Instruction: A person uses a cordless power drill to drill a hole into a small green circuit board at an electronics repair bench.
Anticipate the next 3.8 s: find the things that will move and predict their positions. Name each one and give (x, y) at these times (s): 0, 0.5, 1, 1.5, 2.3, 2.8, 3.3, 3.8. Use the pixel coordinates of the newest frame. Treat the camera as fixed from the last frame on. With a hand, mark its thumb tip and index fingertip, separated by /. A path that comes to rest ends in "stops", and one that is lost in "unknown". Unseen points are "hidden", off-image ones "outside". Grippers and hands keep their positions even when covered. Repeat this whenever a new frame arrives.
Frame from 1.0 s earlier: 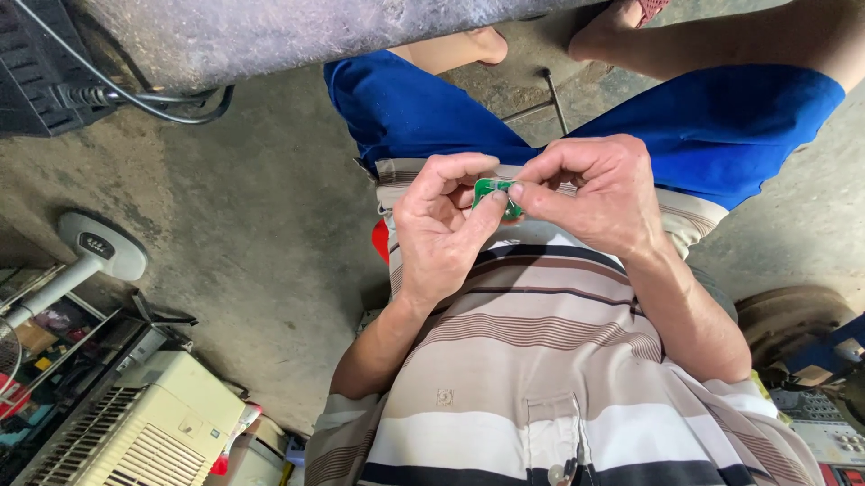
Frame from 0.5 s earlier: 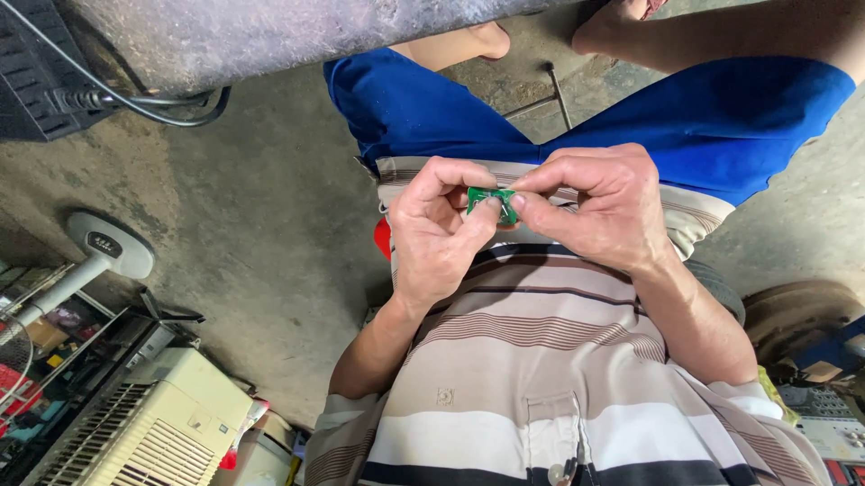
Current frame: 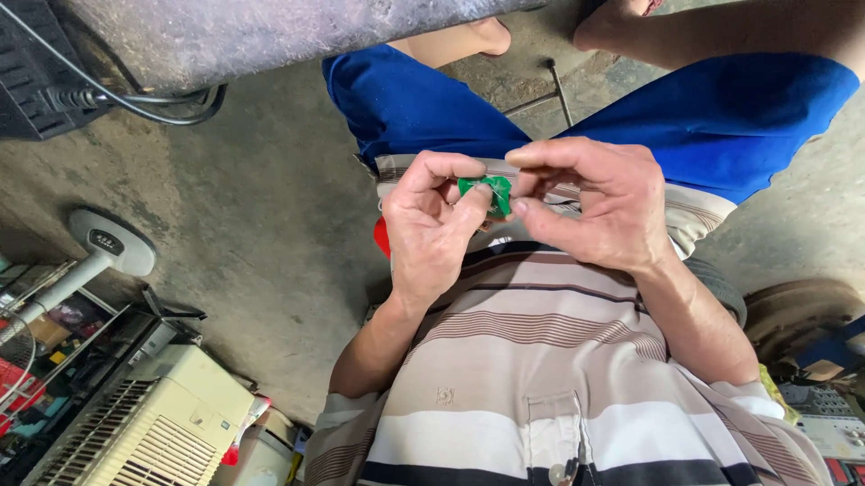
small green circuit board: (487, 196) (486, 193) (488, 199) (492, 201) (491, 201) (488, 198) (481, 193) (475, 182)
left hand: (487, 190)/(486, 170) (483, 188)/(480, 165) (468, 196)/(479, 171) (475, 190)/(485, 170) (484, 202)/(486, 173) (487, 198)/(487, 166) (482, 188)/(476, 158) (477, 184)/(472, 151)
right hand: (516, 195)/(510, 168) (508, 188)/(505, 189) (511, 192)/(510, 195) (516, 192)/(513, 196) (516, 190)/(513, 195) (509, 194)/(503, 197) (509, 195)/(501, 195) (504, 186)/(497, 177)

